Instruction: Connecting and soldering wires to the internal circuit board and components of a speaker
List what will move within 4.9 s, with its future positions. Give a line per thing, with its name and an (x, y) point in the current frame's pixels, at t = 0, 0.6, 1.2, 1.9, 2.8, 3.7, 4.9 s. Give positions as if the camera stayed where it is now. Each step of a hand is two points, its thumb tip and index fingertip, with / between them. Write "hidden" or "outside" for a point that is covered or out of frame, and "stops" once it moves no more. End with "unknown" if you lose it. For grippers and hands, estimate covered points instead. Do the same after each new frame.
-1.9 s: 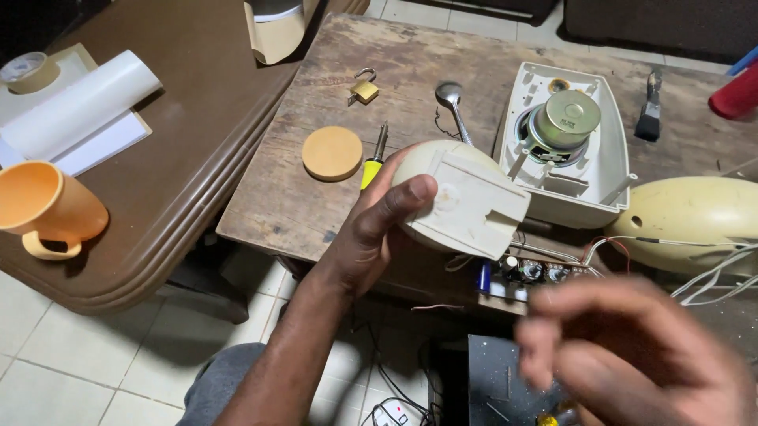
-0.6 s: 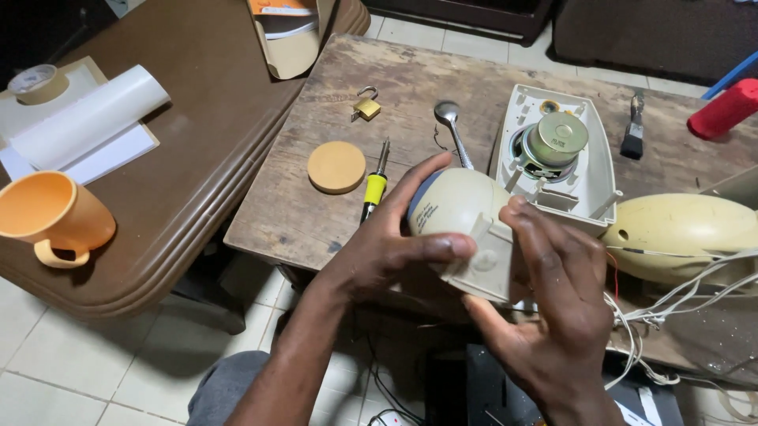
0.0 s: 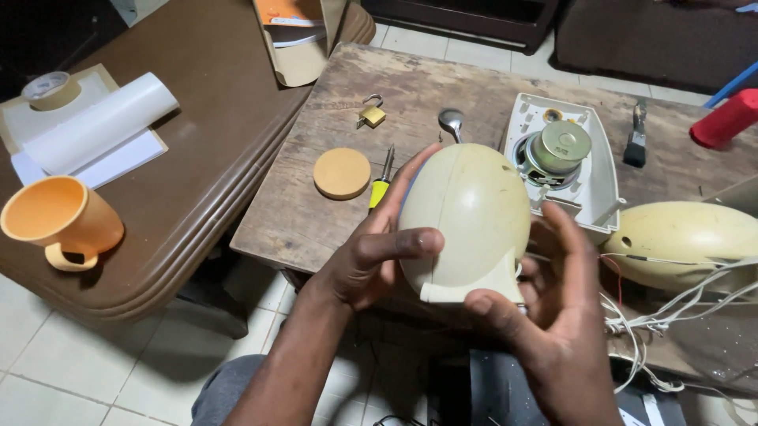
cream egg-shaped speaker with blue grille: (464, 221) (433, 245) (439, 252) (431, 259) (500, 231) (421, 180) (447, 202)
left hand: (431, 234)/(439, 150) (365, 170)/(441, 178) (376, 172)/(451, 192) (368, 174)/(453, 193) (497, 244)/(484, 168) (454, 209)/(387, 128) (380, 204)/(373, 220)
right hand: (473, 299)/(540, 204) (424, 320)/(507, 235) (421, 323)/(510, 245) (415, 323)/(501, 257) (548, 263)/(512, 260) (621, 244)/(590, 237) (552, 251)/(546, 255)

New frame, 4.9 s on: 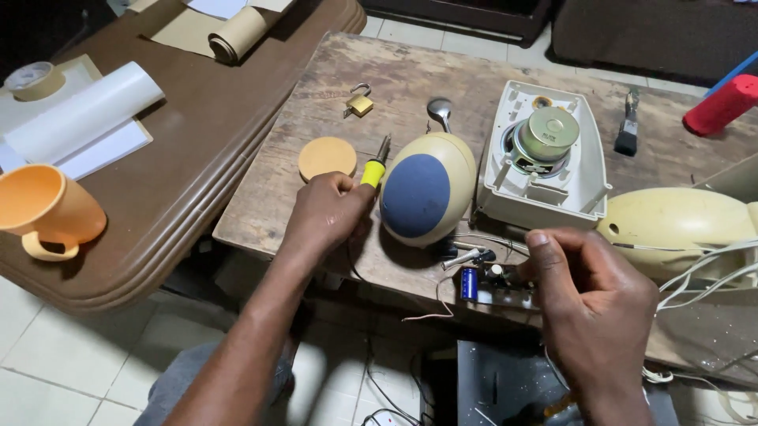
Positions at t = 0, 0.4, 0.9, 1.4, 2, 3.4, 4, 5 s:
yellow and black soldering iron: (373, 174) (366, 140) (449, 278) (474, 279) (616, 262) (602, 282) (595, 287) (588, 288)
left hand: (366, 191)/(359, 208) (354, 158)/(356, 156) (429, 261)/(438, 256) (396, 202)/(438, 219) (451, 273)/(463, 281) (520, 280)/(531, 271) stops
right hand: (537, 237)/(532, 242) (537, 239)/(531, 245) (496, 273)/(510, 235) (442, 312)/(446, 288) (616, 285)/(605, 233) (551, 291)/(542, 277) (546, 287)/(542, 269) (554, 297)/(547, 274)

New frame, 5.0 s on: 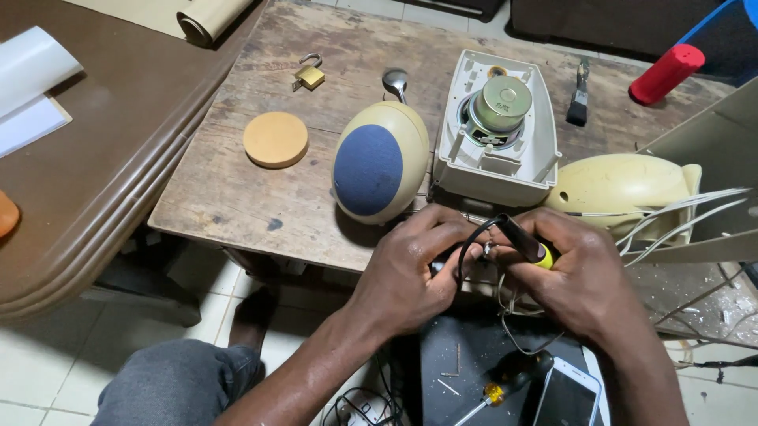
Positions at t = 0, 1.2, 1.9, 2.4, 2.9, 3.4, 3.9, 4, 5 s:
yellow and black soldering iron: (539, 254) (566, 274) (578, 259) (537, 290) (534, 296) (526, 291) (525, 286) (520, 283) (492, 254)
left hand: (472, 247)/(482, 237) (504, 310)/(497, 284) (498, 290)/(501, 262) (507, 306)/(496, 297) (506, 316)/(492, 309) (500, 312)/(482, 309) (497, 307)/(476, 298) (491, 302)/(471, 294) (459, 277)/(463, 240)
right hand: (508, 265)/(501, 243) (552, 223)/(541, 263) (620, 213)/(596, 241) (621, 221)/(614, 280) (615, 229)/(605, 283) (594, 237)/(576, 271) (560, 246)/(538, 257) (544, 260)/(522, 244) (534, 261)/(536, 242)

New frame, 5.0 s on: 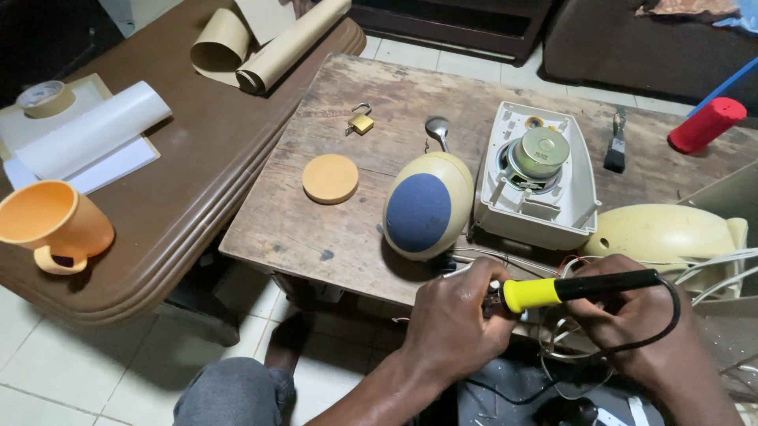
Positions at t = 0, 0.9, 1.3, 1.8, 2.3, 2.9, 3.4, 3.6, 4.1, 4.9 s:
yellow and black soldering iron: (531, 293) (526, 290) (526, 292) (524, 290) (525, 289) (526, 289) (525, 292) (523, 290) (482, 256) (475, 245)
left hand: (498, 313)/(502, 278) (498, 314)/(502, 277) (499, 312)/(501, 279) (498, 311)/(501, 278) (489, 307)/(498, 276) (486, 307)/(493, 274) (486, 309)/(493, 276) (483, 305)/(491, 275) (474, 281)/(482, 278) (470, 275)/(485, 276)
right hand: (572, 303)/(573, 284) (566, 301)/(572, 274) (569, 301)/(561, 281) (569, 302)/(564, 283) (563, 314)/(552, 280) (546, 312)/(543, 280) (558, 314)/(539, 283) (571, 320)/(540, 287) (534, 299)/(539, 280) (490, 296)/(492, 280)

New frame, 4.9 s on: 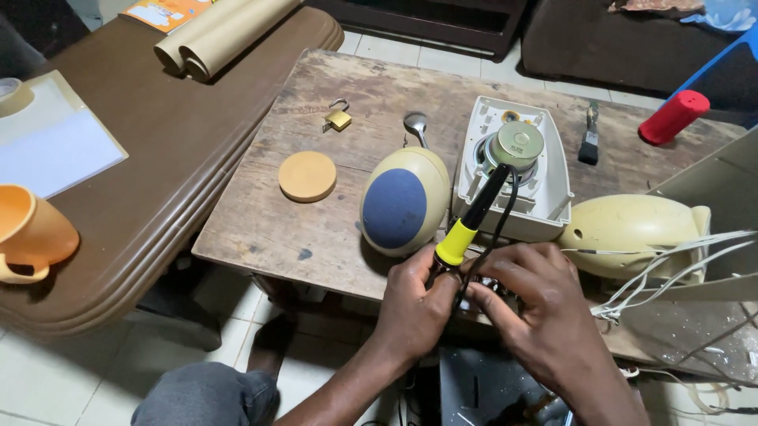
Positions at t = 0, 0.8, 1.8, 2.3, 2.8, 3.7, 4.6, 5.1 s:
yellow and black soldering iron: (456, 241) (452, 239) (442, 251) (451, 263) (451, 259) (456, 260) (458, 247) (459, 249)
left hand: (452, 272)/(466, 272) (453, 265)/(465, 268) (442, 291)/(456, 275) (445, 307)/(459, 266) (451, 306)/(459, 272) (452, 305)/(461, 269) (472, 270)/(473, 265) (471, 271)/(472, 272)
right hand: (472, 293)/(474, 276) (474, 277)/(476, 270) (475, 278)/(477, 276) (482, 277)/(480, 274) (481, 276)/(481, 275) (483, 276)/(486, 277) (498, 281)/(498, 274) (554, 282)/(542, 266)

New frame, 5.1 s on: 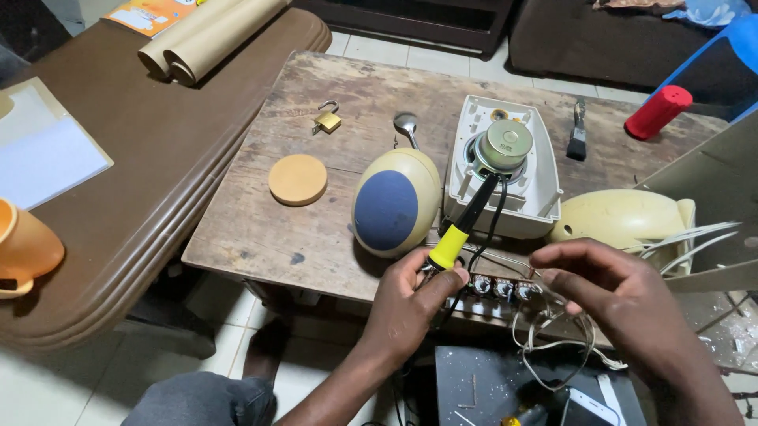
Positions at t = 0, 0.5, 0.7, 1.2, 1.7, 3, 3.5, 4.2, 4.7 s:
yellow and black soldering iron: (449, 247) (450, 247) (450, 246) (440, 239) (345, 198) (570, 262) (546, 261) (530, 260) (558, 263)
left hand: (461, 270)/(462, 271) (463, 271)/(464, 269) (462, 268)/(462, 261) (450, 262)/(440, 244) (334, 204)/(341, 168) (469, 294)/(470, 260) (467, 291)/(472, 263) stops
right hand: (544, 277)/(532, 262) (529, 285)/(519, 274) (516, 280)/(513, 265) (507, 273)/(499, 270) (488, 365)/(469, 365) (556, 250)/(555, 248) (522, 256)/(531, 247) (500, 257)/(509, 251) (522, 255)/(528, 246)

